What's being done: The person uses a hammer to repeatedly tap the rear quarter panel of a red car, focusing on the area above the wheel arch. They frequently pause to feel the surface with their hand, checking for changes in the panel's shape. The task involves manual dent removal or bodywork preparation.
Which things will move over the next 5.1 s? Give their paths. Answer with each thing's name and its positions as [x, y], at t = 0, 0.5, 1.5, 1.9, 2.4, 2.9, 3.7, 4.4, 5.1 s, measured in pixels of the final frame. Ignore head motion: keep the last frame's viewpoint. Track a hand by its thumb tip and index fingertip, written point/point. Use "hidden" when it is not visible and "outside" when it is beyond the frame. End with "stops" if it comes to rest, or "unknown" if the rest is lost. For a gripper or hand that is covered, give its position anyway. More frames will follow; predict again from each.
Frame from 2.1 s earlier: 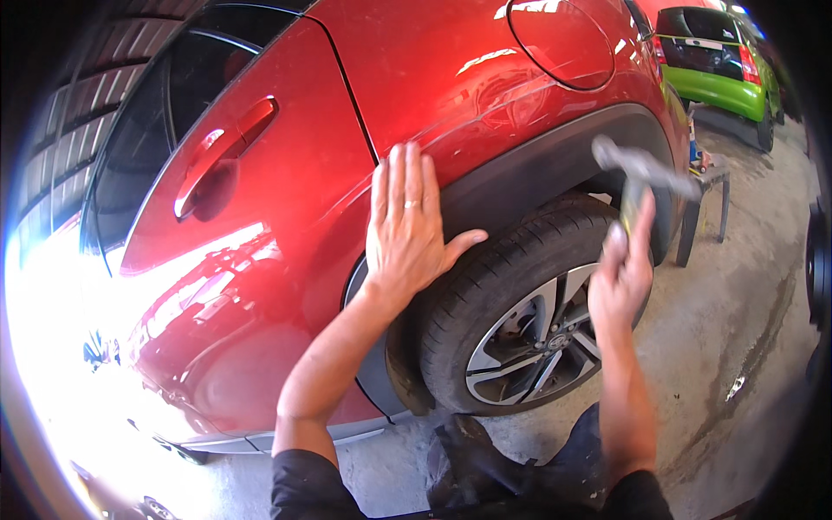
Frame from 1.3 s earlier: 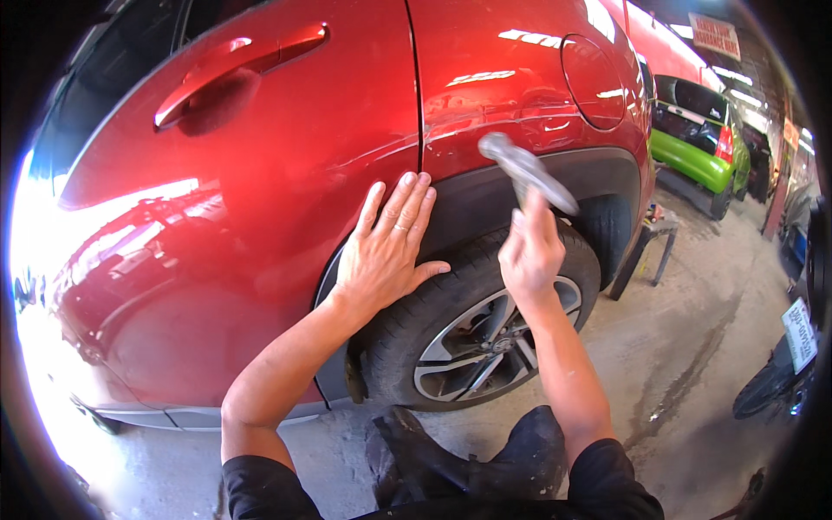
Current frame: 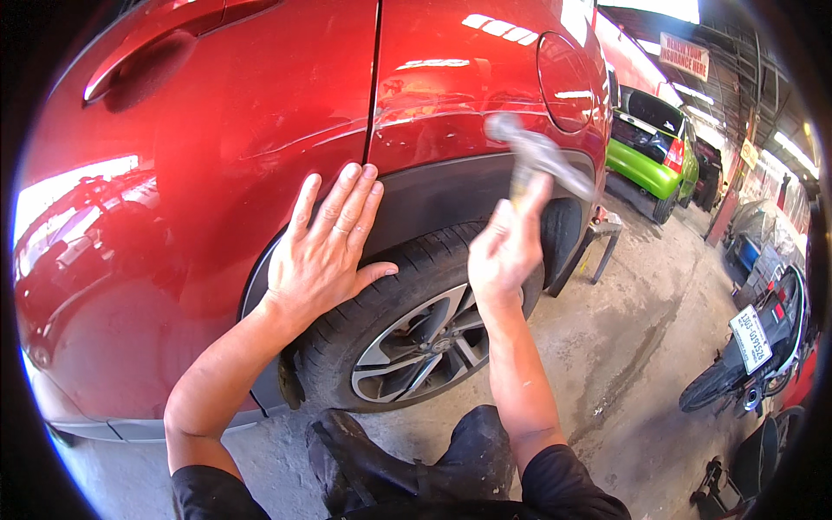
metal hammer with yellow and black handle: [524, 182] [516, 170] [473, 398] [469, 400] [469, 400] [472, 399] [565, 178] [564, 170] [565, 167]
left hand: [394, 274]/[375, 185] [389, 272]/[370, 186] [530, 138]/[539, 91] [560, 156]/[570, 117] [536, 149]/[548, 98] [376, 110]/[371, 40] [370, 99]/[379, 45] [370, 97]/[377, 47] [365, 94]/[376, 44]
right hand: [498, 201]/[527, 161] [503, 203]/[536, 163] [462, 406]/[481, 394] [457, 407]/[476, 395] [459, 407]/[478, 395] [462, 405]/[475, 396] [554, 202]/[586, 174] [555, 194]/[585, 166] [552, 197]/[582, 165]

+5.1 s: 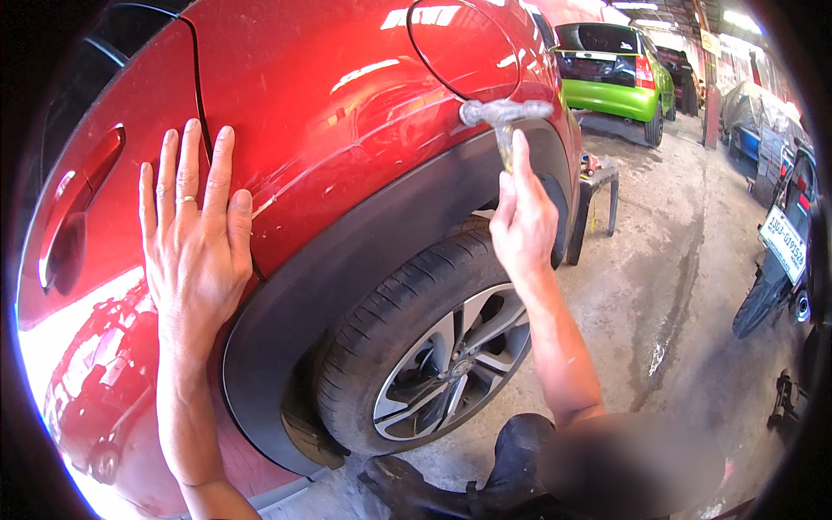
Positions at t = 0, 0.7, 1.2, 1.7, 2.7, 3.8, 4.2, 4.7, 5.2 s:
metal hammer with yellow and black handle: [506, 146] [524, 147] [637, 294] [695, 263] [698, 146] [561, 86] [502, 86] [447, 100] [391, 106]
left hand: [232, 188]/[221, 131] [262, 199]/[226, 129] [299, 270]/[227, 210] [293, 338]/[260, 279] [614, 168]/[609, 174] [570, 89]/[562, 95] [508, 96]/[502, 101] [449, 108]/[444, 114] [405, 114]/[402, 121]
right hand: [506, 187]/[523, 136] [522, 188]/[546, 141] [629, 274]/[650, 268] [685, 259]/[685, 261] [693, 143]/[696, 149] [563, 86]/[558, 85] [505, 84]/[500, 88] [450, 98]/[446, 103] [394, 104]/[389, 108]

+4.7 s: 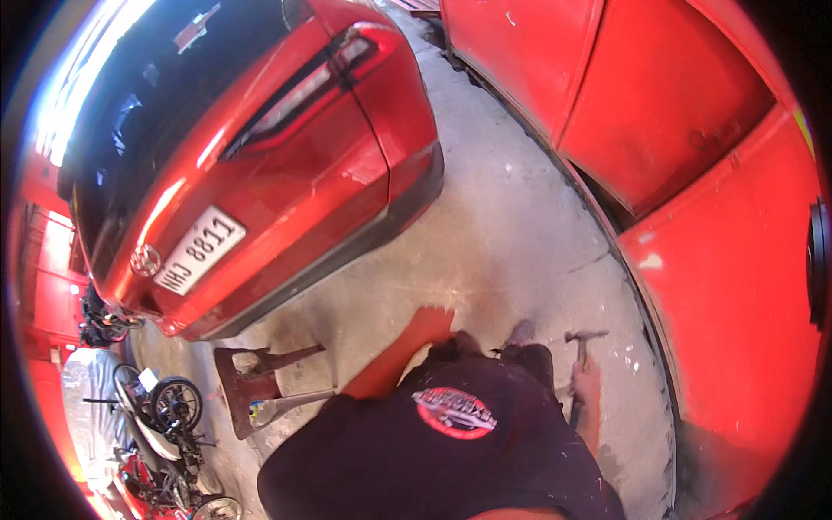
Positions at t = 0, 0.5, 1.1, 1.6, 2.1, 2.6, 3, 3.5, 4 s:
metal hammer with yellow and black handle: [582, 356] [572, 179] [520, 86] [504, 66] [526, 88] [520, 86] [523, 82] [506, 51] [488, 52]
left hand: [453, 336]/[448, 318] [497, 219]/[488, 211] [450, 106]/[434, 102] [461, 103]/[441, 99] [380, 45]/[370, 34] [400, 84]/[392, 71] [419, 134]/[409, 126] [491, 144]/[489, 163] [491, 151]/[492, 168]
right hand: [573, 364]/[579, 350] [572, 187]/[571, 176] [522, 88]/[518, 88] [506, 65]/[502, 68] [528, 88]/[525, 90] [522, 85]/[519, 88] [525, 80]/[521, 83] [505, 52]/[502, 56] [489, 51]/[485, 56]

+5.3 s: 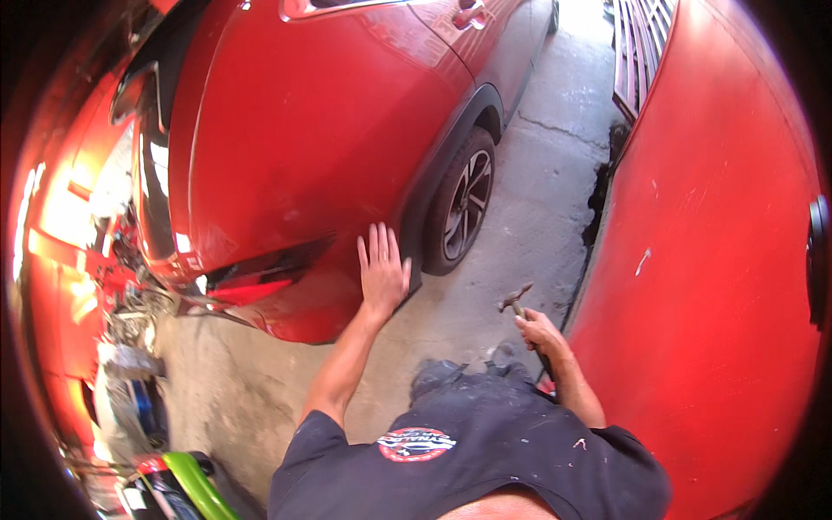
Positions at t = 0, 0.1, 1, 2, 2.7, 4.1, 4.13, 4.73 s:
metal hammer with yellow and black handle: [521, 315] [522, 314] [471, 355] [231, 375] [175, 350] [175, 225] [176, 218] [206, 171]
left hand: [409, 266]/[390, 235] [399, 216]/[384, 180] [375, 392]/[371, 369] [226, 421]/[237, 419] [157, 365]/[158, 363] [187, 234]/[192, 235] [188, 231]/[193, 232] [219, 144]/[224, 137]
right hand: [515, 319]/[516, 317] [518, 318]/[518, 320] [461, 360]/[467, 361] [229, 383]/[235, 381] [171, 353]/[177, 353] [173, 226]/[176, 227] [174, 220]/[177, 221] [202, 171]/[208, 170]

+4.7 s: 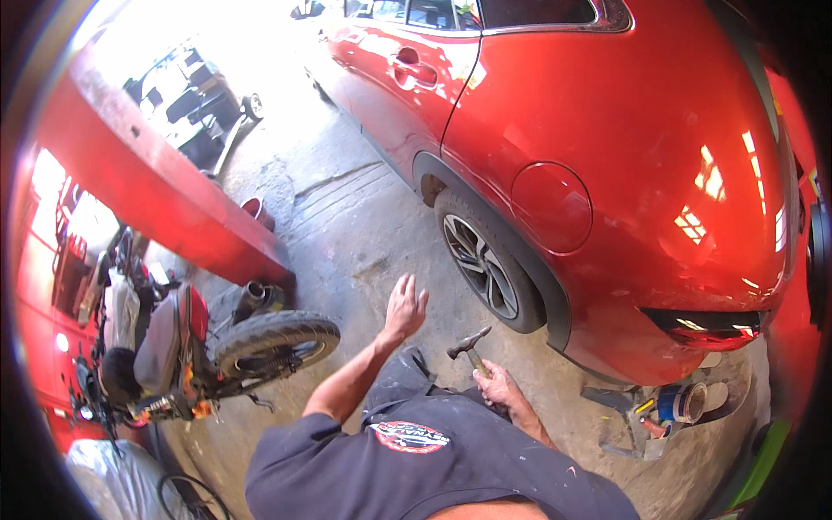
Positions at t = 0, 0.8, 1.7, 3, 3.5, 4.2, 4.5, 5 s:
metal hammer with yellow and black handle: [478, 364] [481, 321] [482, 283] [511, 251] [512, 250] [481, 251] [494, 277] [499, 281]
left hand: [425, 295]/[411, 277] [491, 214]/[472, 188] [496, 221]/[481, 190] [481, 199]/[491, 192] [477, 195]/[488, 192] [484, 200]/[485, 185] [484, 203]/[481, 182] [492, 208]/[490, 161]
right hand: [474, 373]/[471, 363] [483, 331]/[478, 317] [478, 293]/[478, 280] [507, 259]/[507, 247] [507, 258]/[509, 251] [485, 254]/[483, 253] [493, 274]/[489, 274] [497, 280]/[499, 286]

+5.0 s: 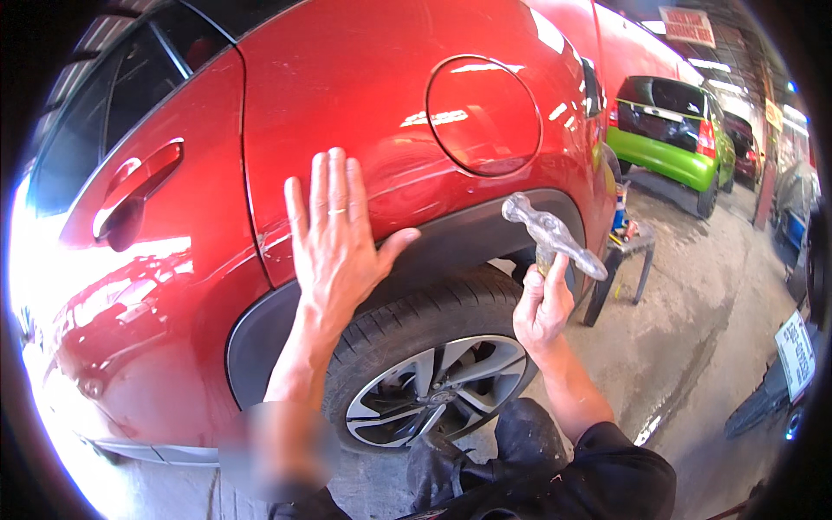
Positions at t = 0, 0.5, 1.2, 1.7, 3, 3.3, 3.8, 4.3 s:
metal hammer with yellow and black handle: [546, 255] [506, 203] [499, 199] [497, 206] [333, 268] [348, 256] [418, 237] [455, 354]
left hand: [415, 227]/[351, 162] [386, 272]/[334, 213] [382, 281]/[319, 230] [367, 303]/[298, 265] [313, 323]/[296, 292] [338, 331]/[280, 302] [296, 240]/[217, 209] [280, 342]/[216, 332]
right hand: [535, 274]/[561, 244] [509, 241]/[510, 202] [511, 235]/[506, 186] [506, 236]/[504, 198] [370, 280]/[299, 266] [385, 267]/[317, 250] [426, 265]/[418, 217] [461, 368]/[448, 335]

